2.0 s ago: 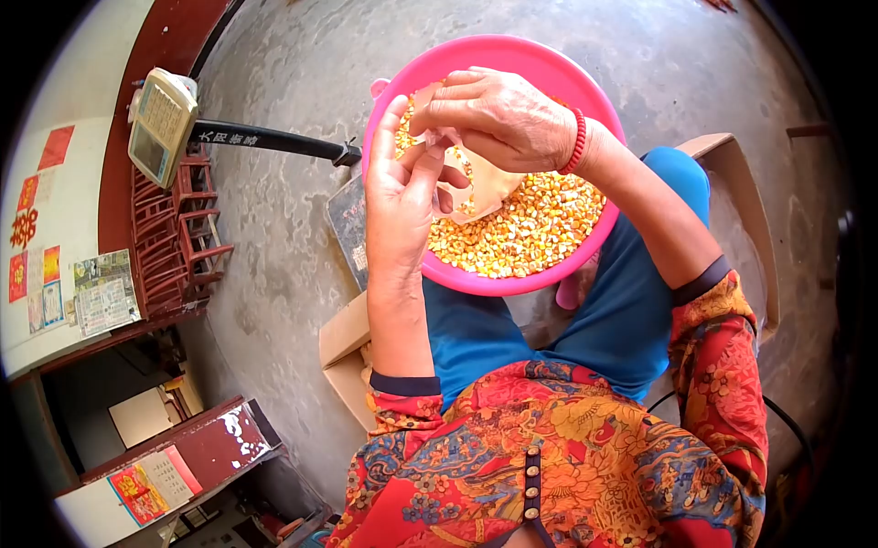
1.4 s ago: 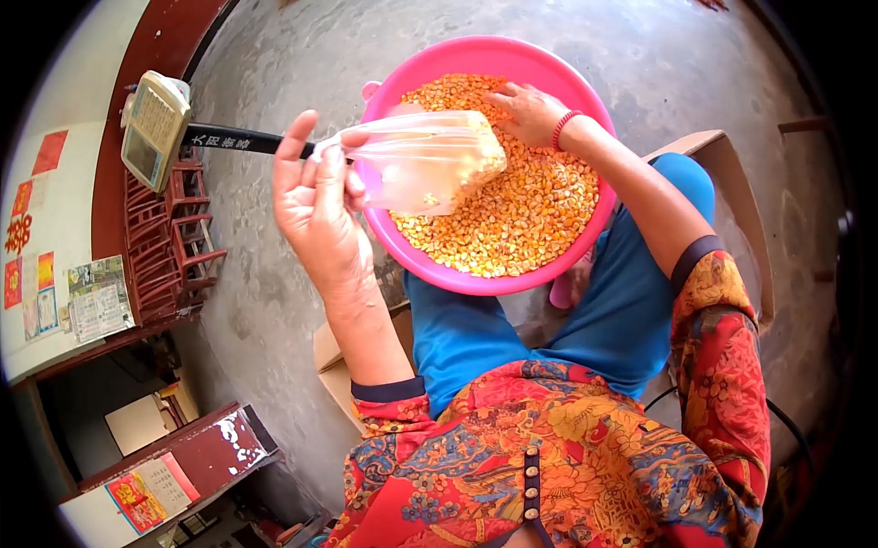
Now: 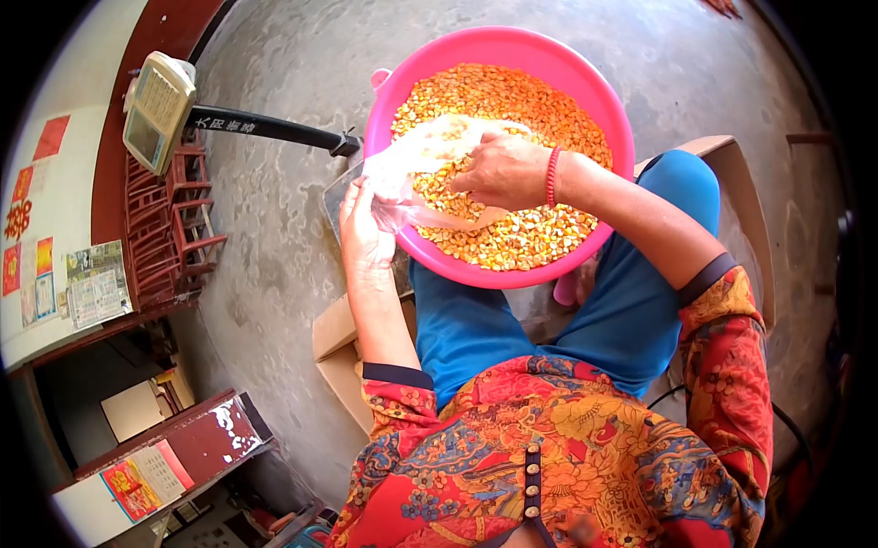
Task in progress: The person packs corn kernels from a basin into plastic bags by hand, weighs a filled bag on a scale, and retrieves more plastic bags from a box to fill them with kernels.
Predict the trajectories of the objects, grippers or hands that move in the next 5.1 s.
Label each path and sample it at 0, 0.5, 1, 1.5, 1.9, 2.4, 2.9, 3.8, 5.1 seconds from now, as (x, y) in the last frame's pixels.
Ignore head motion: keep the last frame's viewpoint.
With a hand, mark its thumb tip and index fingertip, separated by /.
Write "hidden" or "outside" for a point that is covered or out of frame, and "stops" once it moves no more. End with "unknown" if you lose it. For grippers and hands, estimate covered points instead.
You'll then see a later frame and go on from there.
clear plastic bag of corn kernels: (442, 178) (464, 171) (461, 169) (466, 168) (463, 178) (463, 172) (463, 175) (465, 186) (451, 177)
left hand: (369, 179)/(373, 171) (401, 169)/(413, 174) (373, 183)/(389, 181) (380, 179)/(396, 177) (387, 175)/(400, 170) (385, 174)/(398, 169) (385, 183)/(393, 171) (398, 181)/(400, 167) (379, 138)/(370, 97)
right hand: (481, 195)/(471, 187) (501, 125)/(489, 115) (508, 127)/(506, 115) (493, 81)/(489, 84) (414, 81)/(408, 96) (472, 59)/(463, 59) (503, 130)/(495, 112) (395, 104)/(392, 107) (465, 113)/(423, 99)

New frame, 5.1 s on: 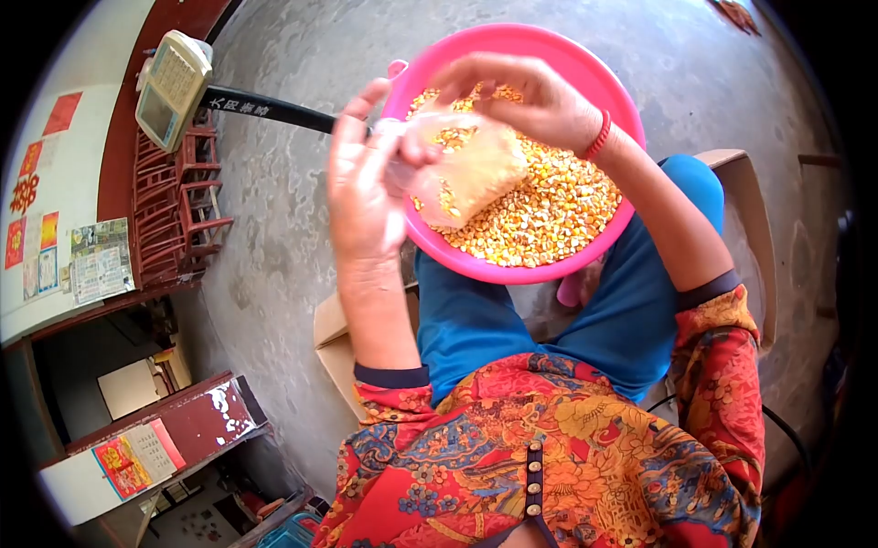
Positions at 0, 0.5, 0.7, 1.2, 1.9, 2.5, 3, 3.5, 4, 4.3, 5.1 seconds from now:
clear plastic bag of corn kernels: (464, 170) (337, 183) (304, 220) (369, 236) (379, 237) (379, 237) (379, 237) (379, 237) (379, 231) (380, 232) (297, 233)
left hand: (396, 125)/(389, 84) (177, 205)/(171, 157) (179, 228)/(174, 199) (335, 241)/(332, 234) (432, 288)/(447, 287) (421, 260)/(425, 258) (413, 259)/(387, 247) (445, 252)/(420, 232) (361, 234)/(366, 239) (358, 235)/(360, 233) (181, 272)/(184, 259)
right hand: (482, 106)/(442, 90) (531, 65)/(515, 62) (531, 67)/(516, 67) (529, 78)/(518, 78) (542, 73)/(540, 73) (590, 67)/(578, 44) (596, 38)/outside (594, 70)/(583, 39) (587, 67)/(578, 36) (585, 65)/(575, 42) (585, 68)/(579, 46)

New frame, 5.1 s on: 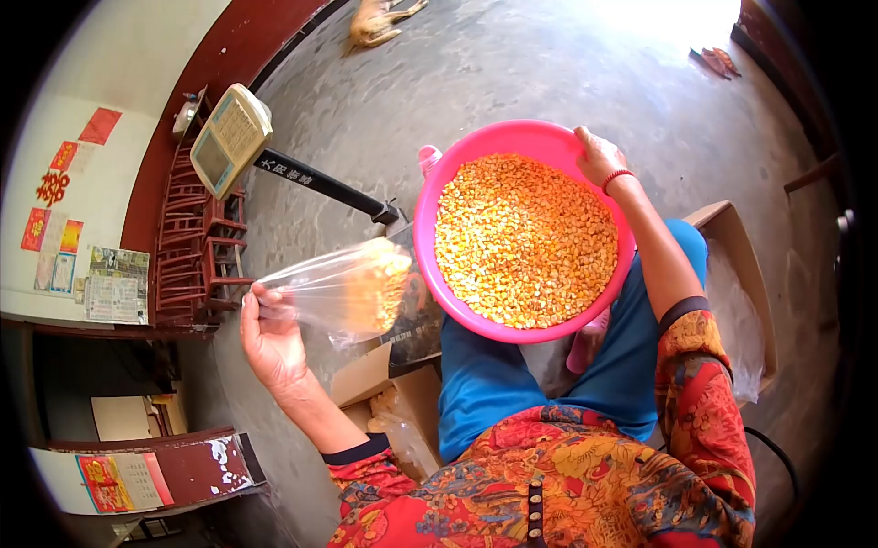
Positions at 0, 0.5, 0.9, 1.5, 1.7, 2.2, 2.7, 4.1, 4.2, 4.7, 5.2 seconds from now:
clear plastic bag of corn kernels: (350, 288) (507, 263) (508, 262) (502, 275) (499, 261) (503, 262) (511, 260) (515, 262) (513, 259) (514, 269) (506, 257)
left hand: (246, 300)/(251, 289) (456, 242)/(471, 233) (453, 213)/(477, 207) (459, 262)/(448, 232) (465, 261)/(451, 226) (474, 265)/(434, 237) (452, 253)/(456, 251) (465, 230)/(471, 231) (474, 233)/(472, 229) (477, 249)/(468, 244) (455, 228)/(452, 219)
right hand: (584, 154)/(578, 135) (564, 146)/(556, 120) (490, 200)/(475, 214) (492, 253)/(480, 251) (519, 250)/(515, 251) (538, 277)/(528, 266) (481, 268)/(470, 264) (481, 203)/(480, 214) (493, 171)/(492, 180) (487, 234)/(481, 241) (491, 258)/(489, 239)

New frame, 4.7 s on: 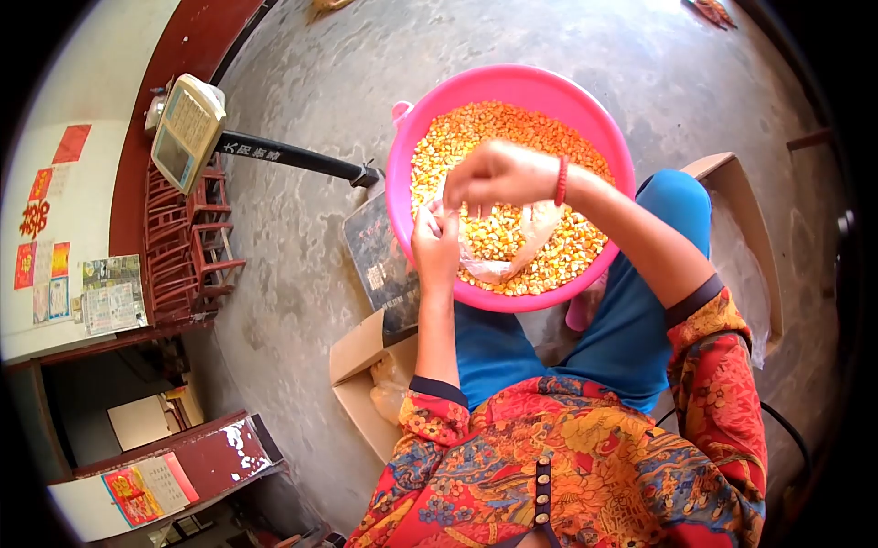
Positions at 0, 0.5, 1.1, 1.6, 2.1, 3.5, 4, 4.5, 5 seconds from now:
clear plastic bag of corn kernels: (499, 230) (490, 216) (519, 212) (501, 224) (503, 212) (482, 200) (330, 240) (356, 288) (389, 284)
left hand: (456, 212)/(446, 207) (427, 192)/(424, 182) (472, 115)/(470, 104) (435, 173)/(434, 167) (442, 182)/(442, 184) (420, 165)/(425, 157) (201, 272)/(202, 262) (313, 282)/(315, 276) (364, 295)/(370, 294)
right hand: (459, 200)/(454, 207) (472, 221)/(469, 200) (474, 162)/(461, 150) (456, 183)/(447, 180) (497, 119)/(506, 111) (504, 121)/(507, 132) (511, 117)/(517, 124) (511, 120)/(515, 129) (509, 125)/(510, 132)

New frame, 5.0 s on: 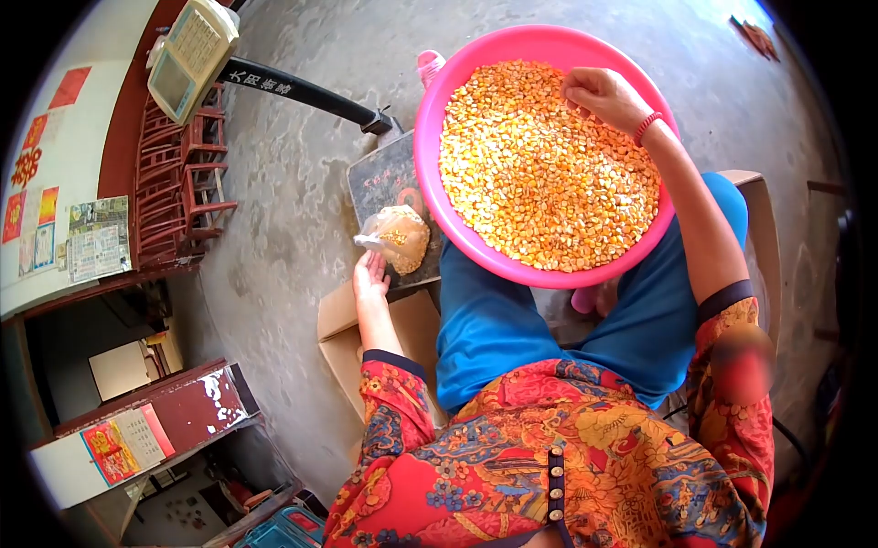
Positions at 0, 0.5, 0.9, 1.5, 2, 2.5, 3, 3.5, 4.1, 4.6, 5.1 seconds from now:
clear plastic bag of corn kernels: (395, 238) (395, 238) (398, 238) (346, 227) (452, 152) (552, 178) (530, 189) (508, 184) (529, 180) (564, 174) (555, 190)
left hand: (368, 248)/(373, 248) (366, 250)/(380, 251) (363, 228)/(376, 229) (268, 233)/(274, 220) (260, 171)/(244, 132) (505, 173)/(516, 145) (470, 197)/(441, 167) (449, 182)/(459, 185) (477, 169)/(488, 173) (557, 94)/(564, 96) (551, 94)/(560, 98)
right hand: (568, 89)/(567, 97) (565, 92)/(567, 100) (570, 90)/(572, 97) (571, 82)/(573, 90) (574, 69)/(574, 76) (555, 100)/(519, 105) (563, 171)/(563, 171) (532, 200)/(525, 193) (529, 167)/(534, 146) (522, 151)/(516, 125) (510, 130)/(497, 137)

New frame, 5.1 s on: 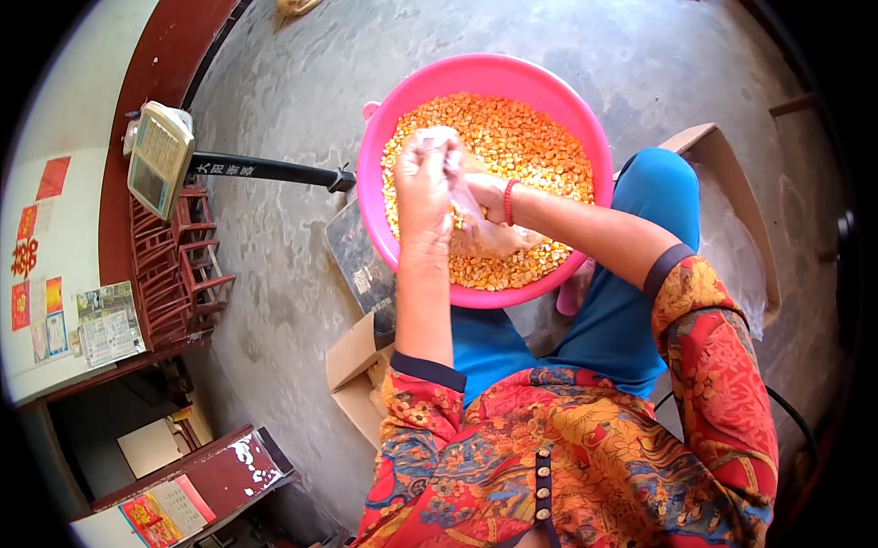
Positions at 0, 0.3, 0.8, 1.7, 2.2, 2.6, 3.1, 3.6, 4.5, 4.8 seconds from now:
clear plastic bag of corn kernels: (483, 216) (453, 212) (460, 210) (441, 233) (318, 285) (267, 448) (362, 435) (420, 432) (409, 443) hidden
left hand: (442, 135)/(450, 136) (389, 146)/(394, 137) (408, 191)/(400, 181) (393, 207)/(383, 172) (352, 244)/(357, 208) (254, 444)/(254, 417) (335, 455)/(330, 453) (445, 449)/(448, 448) (429, 404)/(427, 395) (435, 405)/(432, 401)
right hand: (429, 174)/(424, 181) (425, 175)/(423, 191) (465, 114)/(463, 88) (436, 174)/(408, 176) (471, 143)/(456, 138) (490, 116)/(480, 119) (503, 110)/(493, 110) (511, 121)/(503, 124) (518, 185)/(511, 183) (529, 192)/(520, 191)

